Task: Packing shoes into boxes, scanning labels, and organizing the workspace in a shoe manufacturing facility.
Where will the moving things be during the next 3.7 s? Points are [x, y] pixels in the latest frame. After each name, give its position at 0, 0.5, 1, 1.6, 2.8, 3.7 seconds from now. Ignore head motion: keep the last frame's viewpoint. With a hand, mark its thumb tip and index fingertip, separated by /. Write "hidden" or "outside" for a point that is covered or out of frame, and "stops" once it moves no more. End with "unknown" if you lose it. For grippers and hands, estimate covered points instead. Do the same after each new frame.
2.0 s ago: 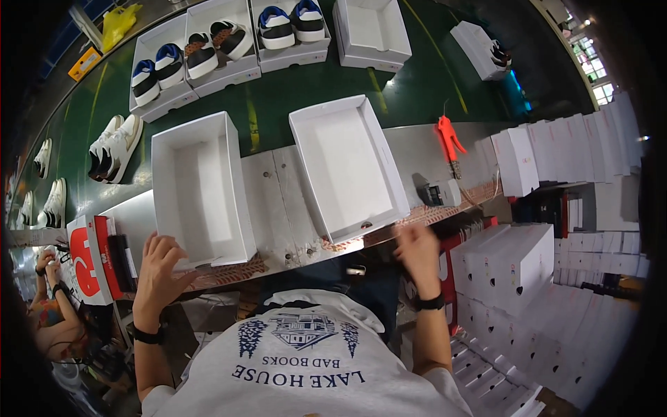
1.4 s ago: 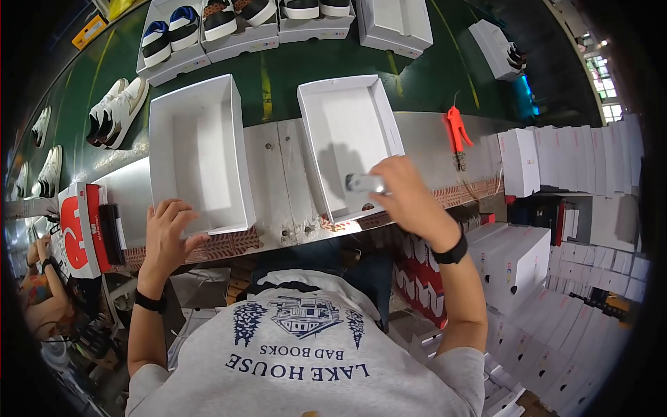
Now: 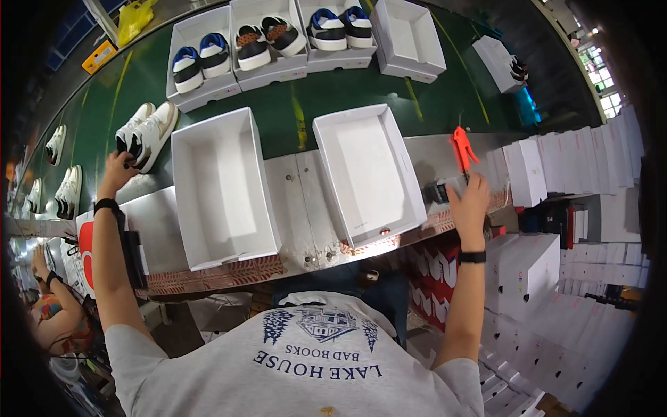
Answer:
white shoebox base: [224, 189] [224, 189] [224, 189] [224, 189] [141, 129] [168, 89]
white shoebox lid: [369, 175] [374, 173] [365, 167] [362, 168] [181, 186] [182, 130]
small gray self-inking stamp: [444, 191] [460, 192] stops
pair of white, beige and black sneakers: [146, 136] [127, 129] [192, 256] [174, 257] [127, 152] [160, 107]
left hand: [135, 173]/[131, 156] [136, 165]/[127, 165] [223, 269]/[196, 262] [187, 249]/[178, 242] [136, 200]/[132, 190] [164, 146]/[159, 138]
right hand: [456, 186]/[472, 169] [417, 212]/[423, 200] [408, 209]/[411, 199] [406, 211]/[410, 201] [220, 159]/[220, 145] [224, 145]/[221, 139]

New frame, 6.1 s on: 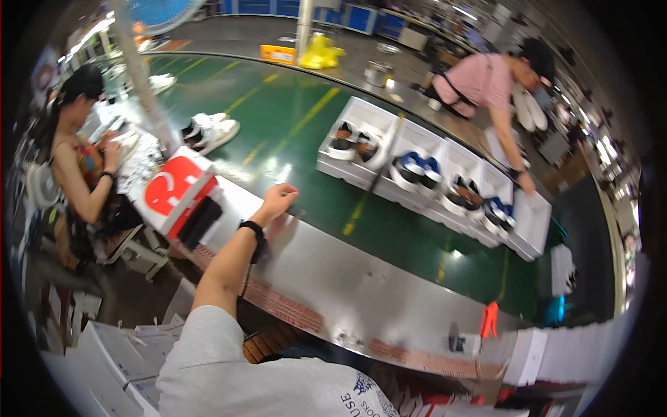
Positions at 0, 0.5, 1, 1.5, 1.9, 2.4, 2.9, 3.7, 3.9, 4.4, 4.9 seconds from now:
white shoebox base: hidden [362, 232] [352, 237] [311, 205] [335, 214] [340, 216] [341, 216] [340, 216] [340, 214] [338, 211] [335, 210]
white GEOX shoebox lid: hidden [386, 213] [359, 217] [323, 182] [328, 183] [342, 186] [350, 185] [351, 186] [350, 185] stops
Respira barcode label: hidden hidden [215, 100] [354, 196] [360, 171] [348, 206] [343, 215] [343, 215] [344, 216] [342, 212] [328, 204]
left hand: [296, 193]/[296, 192] [217, 125]/[221, 129] [213, 106]/[219, 107] [338, 250]/[344, 191] [349, 248]/[356, 195] [321, 196]/[321, 183] [308, 204]/[313, 198] [308, 206]/[311, 200] [309, 206]/[311, 202] [309, 204]/[312, 200] [352, 235]/[372, 211]
right hand: [621, 318]/[618, 319] [392, 225]/[412, 208] [362, 222]/[381, 203] [353, 209]/[364, 188] [369, 200]/[370, 193] [369, 225]/[381, 224] stops

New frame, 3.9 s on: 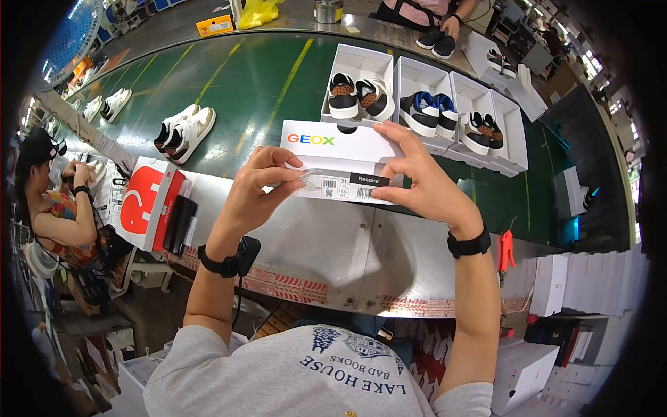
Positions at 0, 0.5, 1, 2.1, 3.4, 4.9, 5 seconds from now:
small gray self-inking stamp: hidden hidden hidden hidden [477, 265] [480, 283] [477, 280]
white shoebox base: [338, 182] [335, 179] [330, 178] [353, 217] [276, 221] [291, 220] [287, 220]
white GEOX shoebox lid: [339, 140] [337, 138] [333, 141] [369, 149] [423, 237] stops
Respira barcode label: [344, 186] [340, 182] [321, 177] [357, 241] hidden hidden hidden
left hand: [298, 184]/[299, 179] [298, 183]/[300, 176] [359, 206]/[377, 173] [340, 201]/[318, 148] [353, 306]/[363, 282] [308, 296]/[321, 274] [292, 290]/[303, 268]

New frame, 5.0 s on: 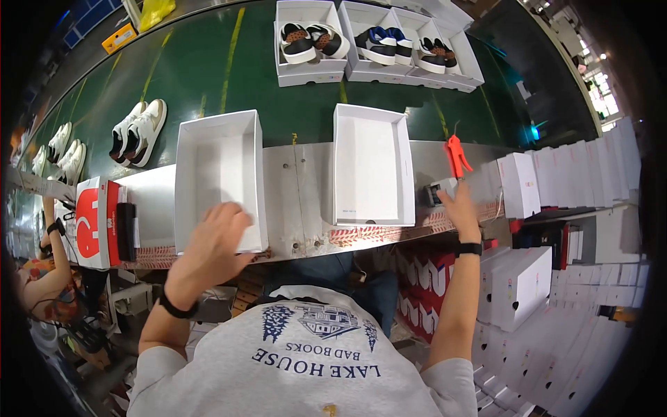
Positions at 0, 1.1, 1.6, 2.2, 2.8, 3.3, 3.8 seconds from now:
white shoebox base: [221, 182] [281, 144] [279, 145] [258, 74] [263, 54] stops
white GEOX shoebox lid: [373, 165] [327, 212] [292, 168] [253, 118] [302, 71] stops
pair of white, beige and black sneakers: [138, 132] [138, 132] [138, 132] [153, 125] [162, 94] [244, 68] [253, 52]
left hand: [249, 253]/[251, 225] [288, 221]/[285, 220] [287, 229]/[284, 224] [165, 160]/[155, 147] [177, 104]/[163, 110] [272, 76]/[247, 75] [280, 58]/[260, 52]
right hand: [441, 192]/[458, 180] [345, 194]/[329, 195] [320, 202]/[318, 190] [284, 105]/[281, 100] [325, 175]/[326, 165] [320, 176]/[319, 165] [319, 174]/[318, 164]

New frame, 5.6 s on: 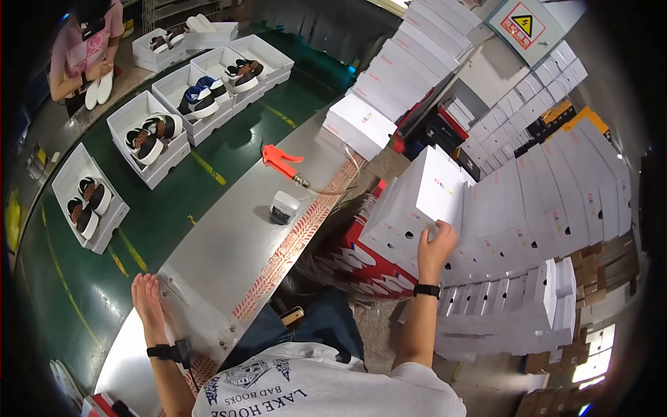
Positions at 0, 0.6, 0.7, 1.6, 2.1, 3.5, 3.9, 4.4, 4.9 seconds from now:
white shoebox base: [401, 214] [418, 204] [427, 198] [136, 299] [135, 294] [125, 296] [124, 291] [127, 284] [126, 280]
white GEOX shoebox lid: [440, 191] [430, 181] [425, 165] [74, 327] [72, 318] [68, 301] [70, 300] [70, 293] [73, 285]
Respira barcode label: hidden hidden hidden hidden hidden [88, 312] [104, 313] [107, 305] [108, 300]
left hand: [135, 282]/[138, 274] [143, 278]/[143, 271] [149, 279]/[149, 273] unknown
right hand: [425, 226]/[435, 220] [427, 213]/[449, 208] [434, 196]/[452, 190] [115, 300]/[87, 284] [109, 292]/[86, 275] [109, 298]/[112, 286] [120, 292]/[125, 280] [122, 285]/[127, 272] [127, 279]/[122, 264]

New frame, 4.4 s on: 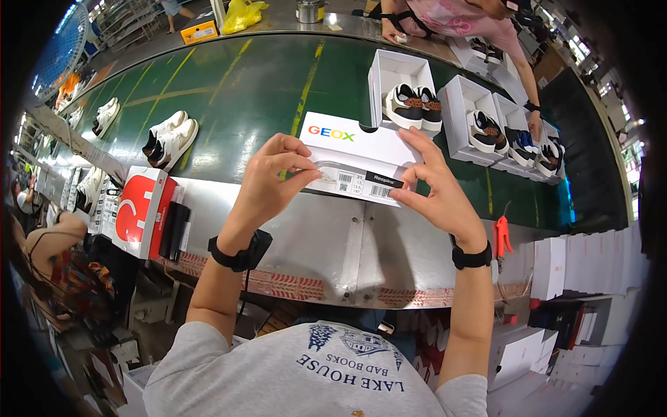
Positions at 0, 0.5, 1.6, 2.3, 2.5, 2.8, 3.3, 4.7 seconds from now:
small gray self-inking stamp: [482, 270] [482, 270] [482, 270] [482, 270] [482, 270] [482, 270] [416, 278] [485, 272]
white shoebox base: [352, 180] [354, 177] [360, 192] [315, 213] [274, 211] [270, 207] [271, 209] [339, 214]
white GEOX shoebox lid: [357, 137] [371, 138] [382, 161] [433, 235] [431, 246] [435, 247] [428, 238] [435, 237]
Respira barcode label: [356, 182] [363, 182] [375, 203] hidden hidden hidden hidden hidden
left hand: [314, 175]/[312, 169] [321, 175]/[318, 170] [302, 171]/[289, 136] [291, 288]/[282, 276] [250, 282]/[240, 273] [311, 273]/[310, 260] [393, 265]/[389, 238] [323, 288]/[321, 280]
right hand: [396, 194]/[412, 194] [402, 196]/[417, 186] [394, 183]/[413, 144] [451, 282]/[448, 280] [434, 294]/[430, 294] [490, 269]/[506, 269] [422, 289]/[426, 271] [486, 271]/[502, 265]

